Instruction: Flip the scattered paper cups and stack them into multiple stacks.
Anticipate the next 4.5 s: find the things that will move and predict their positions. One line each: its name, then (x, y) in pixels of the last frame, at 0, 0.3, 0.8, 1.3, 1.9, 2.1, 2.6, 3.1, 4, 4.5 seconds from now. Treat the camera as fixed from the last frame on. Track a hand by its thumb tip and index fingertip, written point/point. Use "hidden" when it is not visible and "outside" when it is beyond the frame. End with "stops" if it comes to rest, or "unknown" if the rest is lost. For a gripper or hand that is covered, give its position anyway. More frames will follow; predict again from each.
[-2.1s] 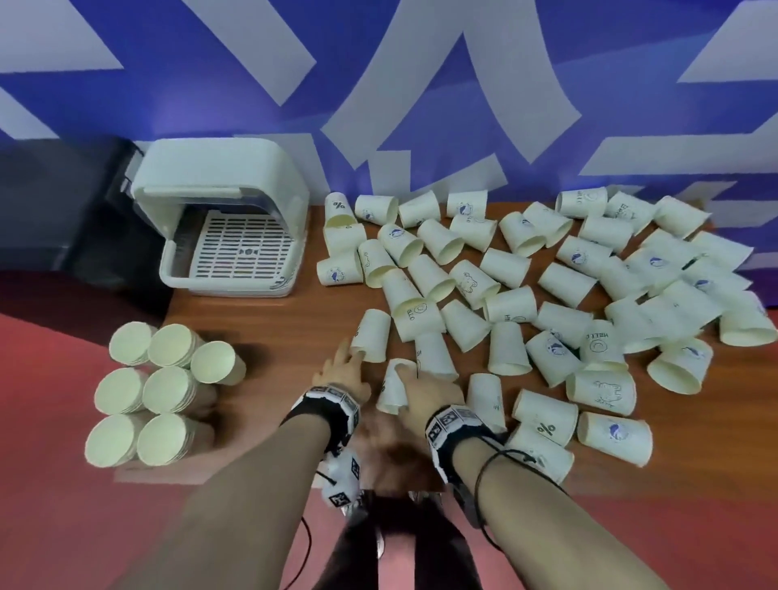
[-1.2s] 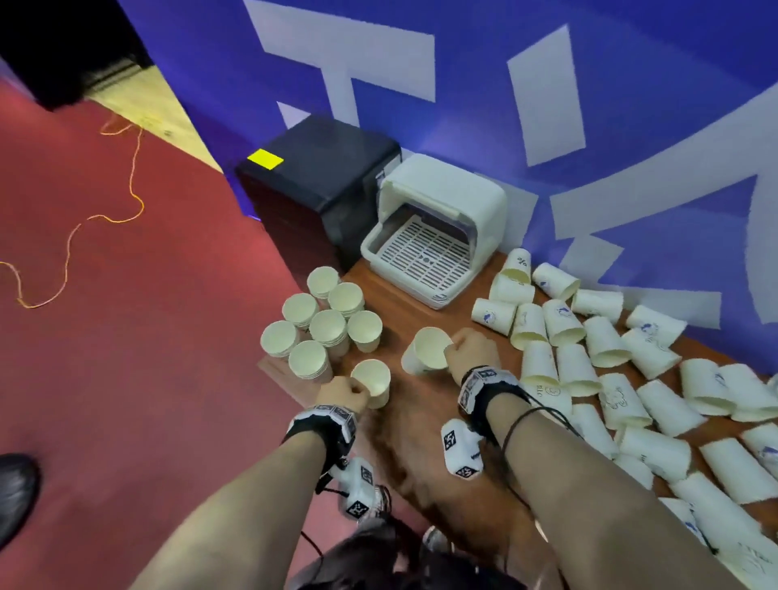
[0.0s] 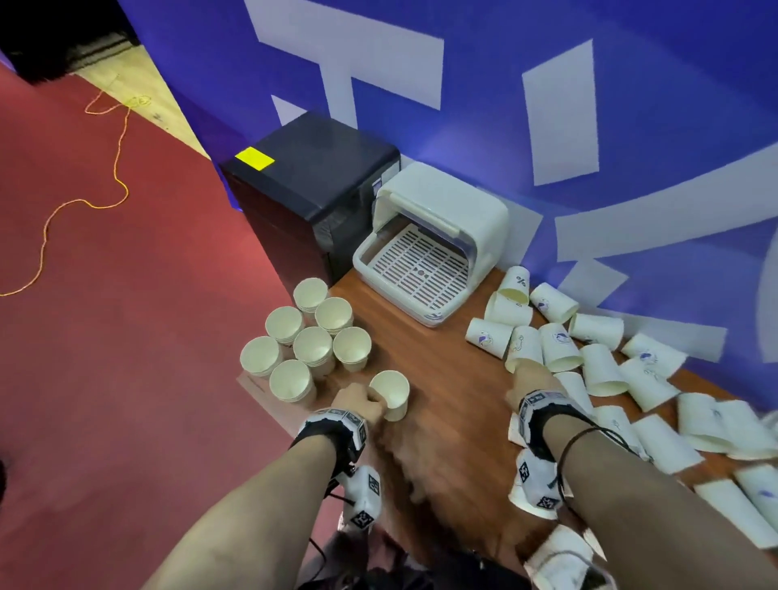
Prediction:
white paper cup: (390, 394) (435, 398) (440, 410) (428, 403) (350, 366) (342, 341) (349, 344) (347, 353) hidden hidden
white paper cup: (535, 390) (535, 390) (532, 388) (520, 383) (411, 361) (420, 358) (423, 346) (360, 325) (353, 343) (353, 343)
left hand: (382, 406)/(385, 412) (426, 406)/(424, 414) (428, 426)/(434, 428) (420, 415)/(418, 425) (333, 390)/(344, 387) (338, 367)/(344, 355) (340, 376)/(349, 348) (327, 388)/(339, 385) (482, 388)/(483, 396) (508, 357)/(517, 328)
right hand: (513, 388)/(520, 373) (548, 412)/(545, 394) (552, 406)/(551, 379) (554, 388)/(546, 384) (437, 353)/(431, 350) (445, 350)/(439, 348) (447, 339)/(442, 337) (384, 321)/(379, 318) (605, 420)/(598, 433) (587, 375)/(584, 364)

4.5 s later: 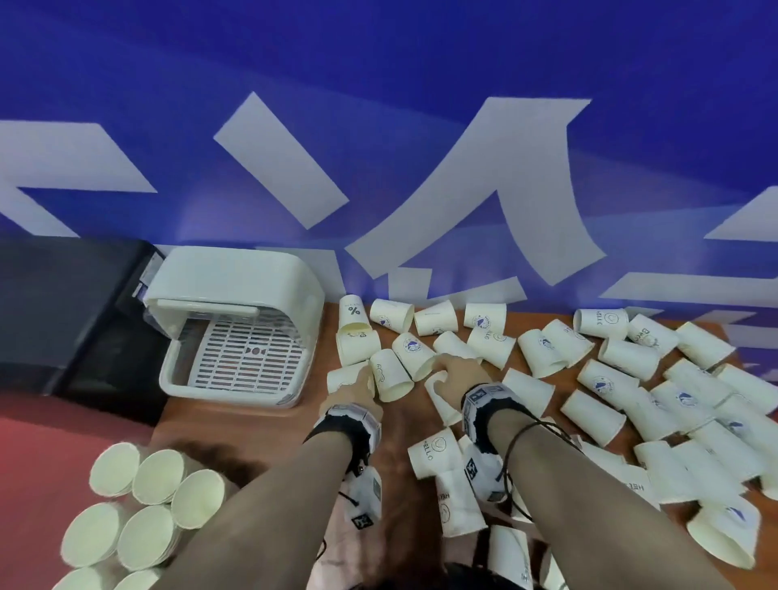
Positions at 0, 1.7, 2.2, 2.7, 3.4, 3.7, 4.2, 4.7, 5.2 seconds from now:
white paper cup with blue logo: (346, 378) (324, 499) outside outside (201, 578) (207, 574) (205, 580) hidden hidden
white paper cup: (390, 375) (367, 469) (295, 542) (277, 530) (219, 529) (212, 533) (211, 546) (210, 569) (210, 569)
left hand: (372, 400)/(368, 364) (301, 525)/(292, 501) outside outside outside outside outside outside/(274, 583) (441, 579)/(441, 568)
right hand: (441, 379)/(435, 367) (378, 453)/(377, 448) (300, 525)/(306, 522) (277, 518)/(281, 524) (221, 531)/(229, 536) (210, 530)/(217, 539) (207, 543)/(212, 551) (320, 511)/(314, 519) (564, 563)/outside

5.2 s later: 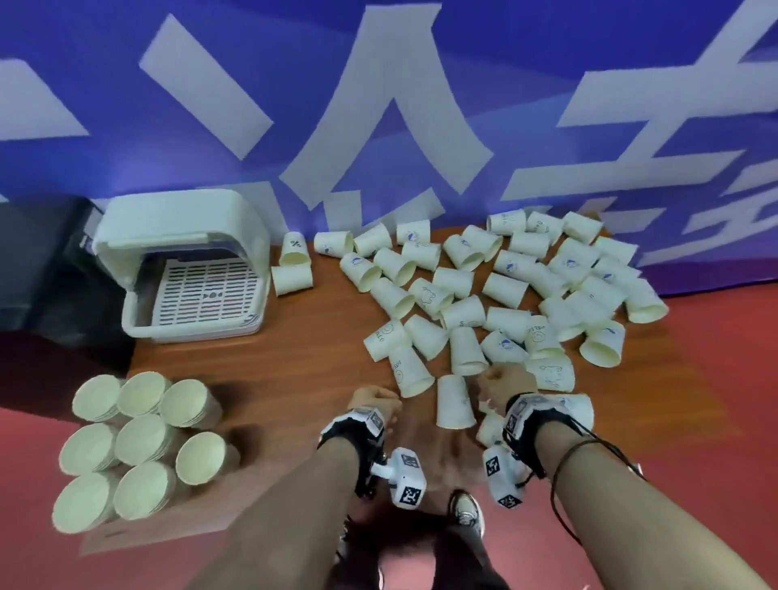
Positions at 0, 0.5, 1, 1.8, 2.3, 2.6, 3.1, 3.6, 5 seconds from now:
white paper cup with blue logo: (491, 429) (491, 429) (507, 440) (475, 438) (287, 460) (203, 475) (178, 460) (206, 454) (206, 454)
white paper cup with percent sign: hidden (511, 402) (511, 402) (503, 387) (341, 415) (264, 441) (217, 407) (184, 397) (191, 402)
left hand: (401, 410)/(399, 404) (496, 421)/(493, 424) (524, 454)/(493, 431) (466, 437)/(459, 440) (281, 491)/(290, 505) (200, 514)/(210, 526) (168, 487)/(182, 500) (200, 485)/(217, 489) (429, 404)/(433, 410)
right hand: (488, 375)/(484, 396) (548, 380)/(544, 386) (540, 395)/(519, 378) (507, 358)/(515, 359) (349, 392)/(360, 392) (277, 416)/(289, 419) (227, 383)/(241, 385) (195, 370)/(216, 381) (520, 362)/(522, 380)

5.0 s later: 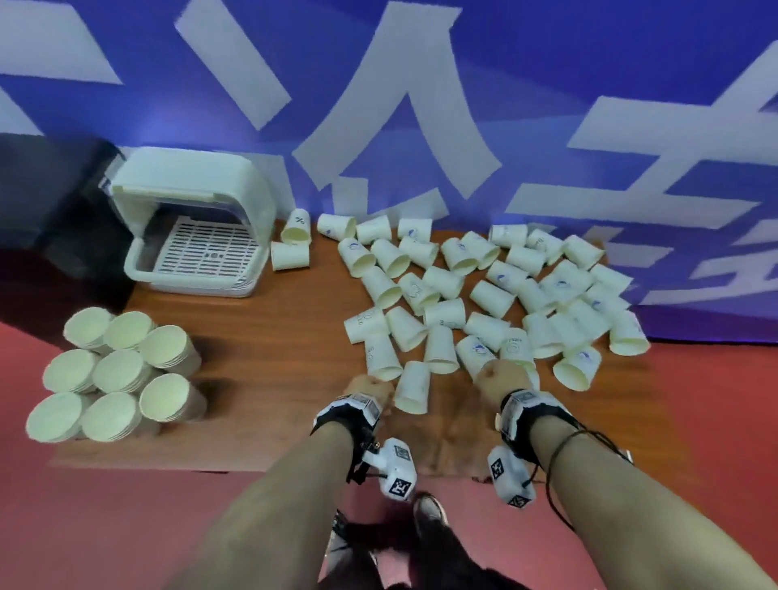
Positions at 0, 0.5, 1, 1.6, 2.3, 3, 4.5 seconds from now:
white paper cup with blue logo: hidden (540, 428) (544, 418) (526, 430) (401, 399) (165, 349) (74, 317)
white paper cup with blue logo: (577, 367) (577, 367) (578, 368) (575, 397) (450, 372) (236, 326) (143, 303)
left hand: (391, 390)/(393, 396) (514, 416)/(514, 422) (558, 426)/(525, 412) (511, 426)/(501, 422) (378, 408)/(382, 412) (119, 353)/(118, 363) (18, 315)/(23, 324)
right hand: (484, 365)/(484, 384) (616, 399)/(612, 400) (588, 386)/(593, 351) (607, 389)/(599, 382) (475, 354)/(474, 355) (243, 307)/(243, 309) (144, 291)/(142, 289)

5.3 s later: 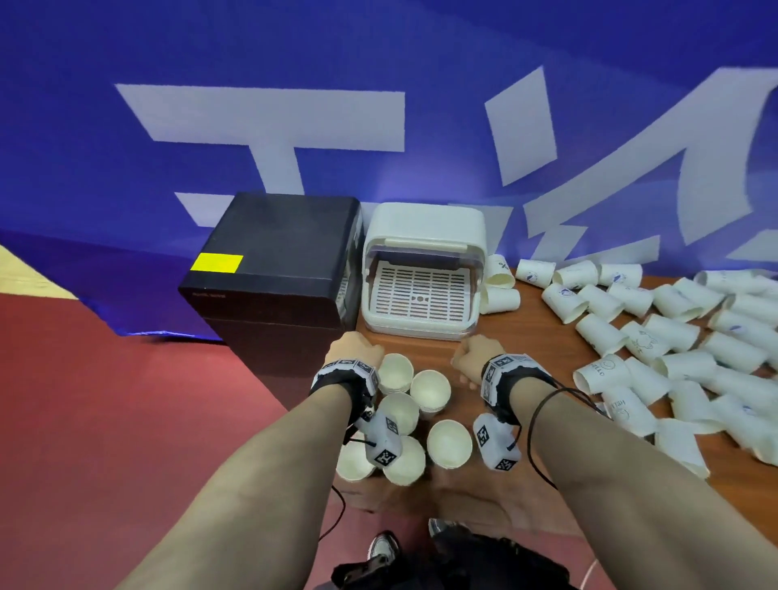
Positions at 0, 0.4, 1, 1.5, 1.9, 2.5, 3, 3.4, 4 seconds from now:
white paper cup: (646, 416) (646, 416) (646, 416) (638, 410) (638, 415) (645, 444) (565, 426) (453, 394) (355, 401)
white paper cup: (680, 453) (680, 453) (680, 453) (672, 448) (669, 449) (682, 440) (626, 436) (508, 408) (411, 397)
left hand: (379, 350)/(377, 357) (517, 379)/(514, 382) (678, 440)/(661, 400) (660, 463)/(652, 426) (645, 441)/(629, 421) (641, 422)/(633, 415) (562, 416)/(550, 417) (434, 392)/(433, 402) (324, 405)/(333, 413)
right hand: (459, 358)/(459, 367) (609, 411)/(604, 418) (740, 450)/(728, 436) (705, 472)/(685, 426) (707, 453)/(691, 430) (724, 422)/(721, 430) (657, 407)/(653, 414) (531, 378)/(528, 385) (433, 372)/(434, 378)

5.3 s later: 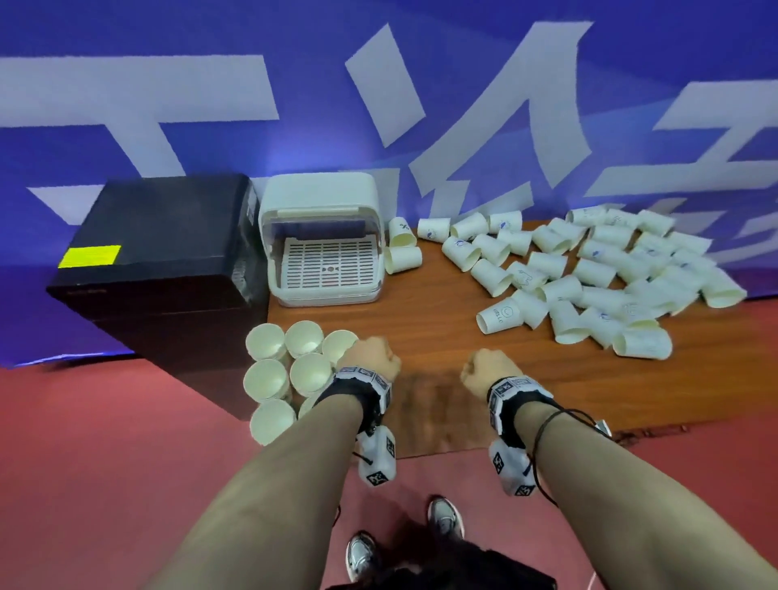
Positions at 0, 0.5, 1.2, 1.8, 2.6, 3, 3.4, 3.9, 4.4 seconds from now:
white paper cup: (530, 308) (530, 308) (533, 304) (532, 305) (527, 299) (471, 312) (396, 351) (291, 386) (265, 414)
white paper cup: (566, 321) (566, 321) (566, 321) (569, 321) (537, 318) (517, 316) (439, 361) (350, 385) (325, 409)
left hand: (393, 356)/(389, 361) (521, 325)/(512, 330) (550, 310)/(535, 311) (542, 306)/(533, 306) (531, 284)/(515, 286) (464, 302)/(456, 310) (378, 348)/(364, 358) (262, 393)/(252, 403) (234, 422)/(228, 436)
right hand: (469, 371)/(473, 381) (591, 336)/(588, 340) (603, 327)/(595, 325) (597, 327)/(590, 323) unknown

